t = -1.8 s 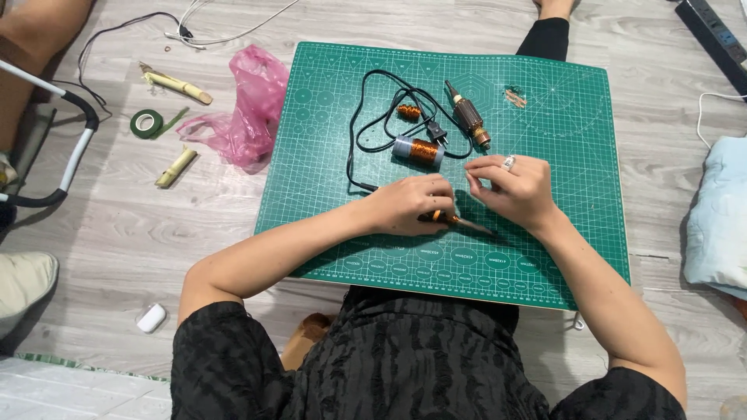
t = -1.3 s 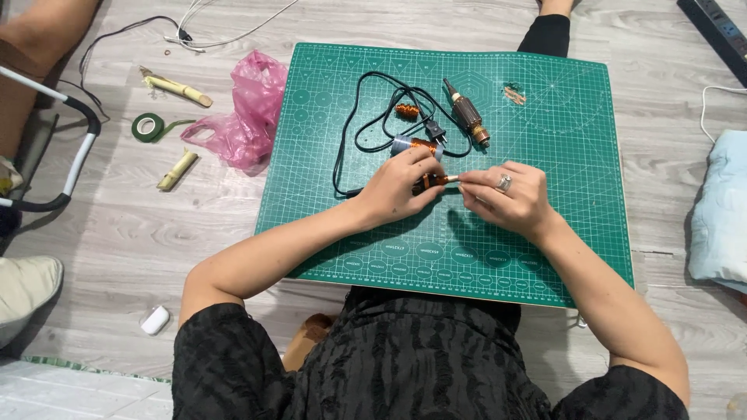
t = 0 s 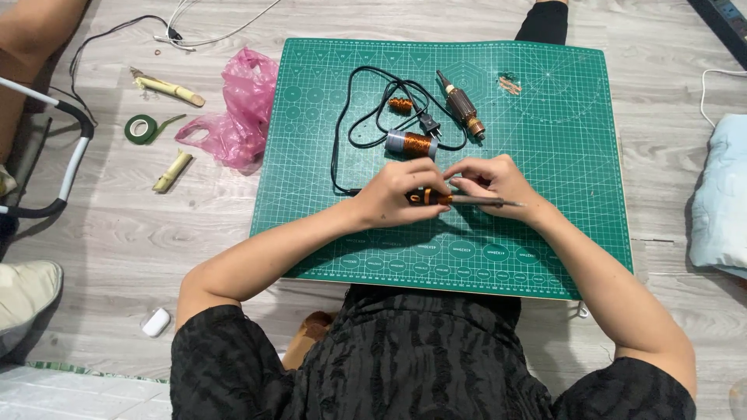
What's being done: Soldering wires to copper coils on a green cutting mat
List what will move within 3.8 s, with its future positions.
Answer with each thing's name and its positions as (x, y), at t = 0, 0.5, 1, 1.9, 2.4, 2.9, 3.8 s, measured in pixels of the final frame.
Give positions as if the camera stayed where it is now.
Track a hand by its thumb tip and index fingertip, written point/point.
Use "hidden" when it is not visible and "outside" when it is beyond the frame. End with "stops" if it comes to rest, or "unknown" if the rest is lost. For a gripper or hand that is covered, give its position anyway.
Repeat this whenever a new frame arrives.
black and orange soldering iron: (437, 198) (438, 204) (446, 188) (444, 199) (445, 195) (443, 194) (438, 179)
left hand: (446, 205)/(446, 191) (444, 212)/(443, 200) (457, 194)/(454, 184) (454, 205)/(447, 198) (456, 198)/(448, 194) (456, 200)/(450, 190) (449, 184)/(459, 153)
right hand: (454, 177)/(443, 175) (457, 178)/(445, 181) (467, 159)/(457, 160) (462, 172)/(462, 172) (467, 165)/(471, 164) (467, 172)/(467, 167) (457, 178)/(457, 172)

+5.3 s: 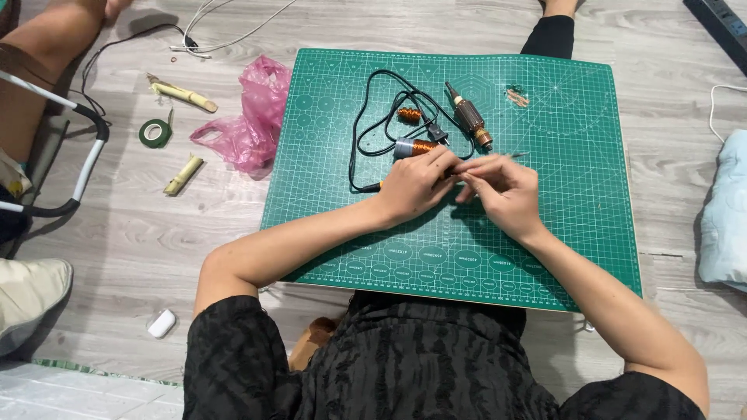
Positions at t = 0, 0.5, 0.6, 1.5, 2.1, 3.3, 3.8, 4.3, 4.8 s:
black and orange soldering iron: (448, 173) (444, 158) (444, 160) (444, 175) (447, 179) (444, 173) stops
left hand: (455, 176)/(454, 168) (455, 163)/(452, 148) (454, 164)/(453, 149) (457, 178)/(457, 168) (460, 182)/(457, 172) (455, 173)/(457, 166) stops
right hand: (465, 172)/(467, 173) (463, 175)/(463, 171) (464, 176)/(462, 172) (464, 182)/(456, 178) (470, 182)/(456, 181) (461, 182)/(457, 166) (456, 182)/(452, 167) (460, 181)/(459, 155) (459, 180)/(465, 141)

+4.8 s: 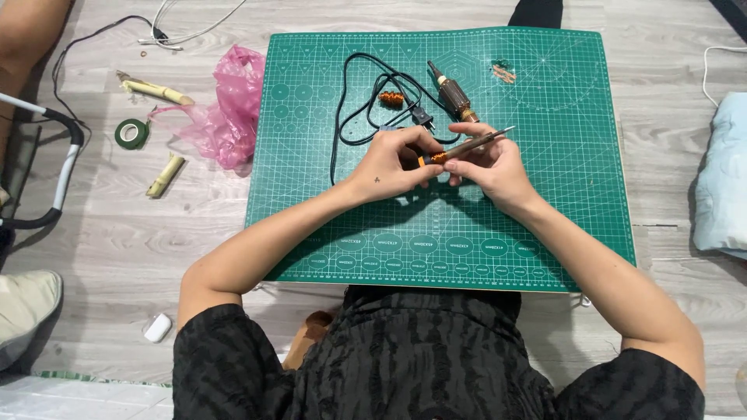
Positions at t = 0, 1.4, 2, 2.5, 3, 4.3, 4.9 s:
left hand: (438, 168)/(442, 151) (439, 159)/(446, 149) (438, 155)/(444, 152) (432, 147)/(438, 147) (433, 157)/(439, 147) stops
right hand: (446, 167)/(450, 126) (445, 165)/(444, 148) (446, 163)/(444, 153) (442, 171)/(441, 165) (443, 172)/(438, 164) (441, 166)/(434, 153) (441, 166)/(436, 153)

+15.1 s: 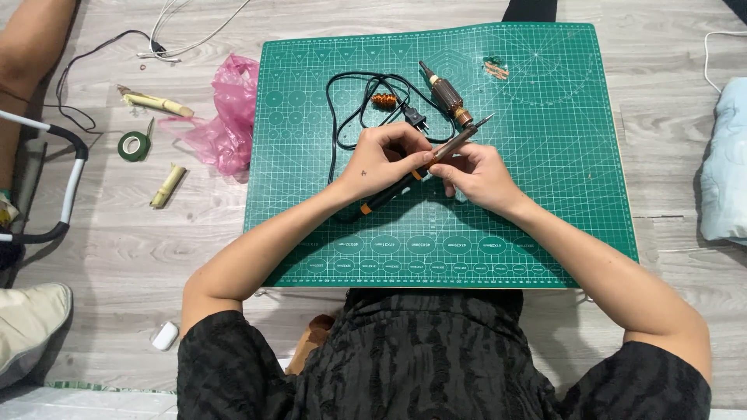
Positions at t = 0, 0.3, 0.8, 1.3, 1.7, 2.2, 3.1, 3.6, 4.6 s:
black and orange soldering iron: (424, 168) (424, 169) (425, 170) (423, 171) (426, 171) (431, 158) (436, 166) stops
left hand: (427, 154)/(430, 150) (426, 155)/(431, 152) (426, 156)/(431, 156) (427, 163)/(430, 155) (430, 167)/(426, 156) (437, 158)/(436, 138) (436, 156)/(448, 145) (438, 163)/(446, 147) (446, 171)/(444, 151)
right hand: (433, 169)/(429, 158) (435, 170)/(429, 158) (435, 171)/(430, 159) (434, 171)/(428, 161) (434, 172)/(427, 158) (437, 165)/(438, 144) (444, 161)/(450, 162) (442, 165)/(448, 164) (443, 170)/(449, 168)

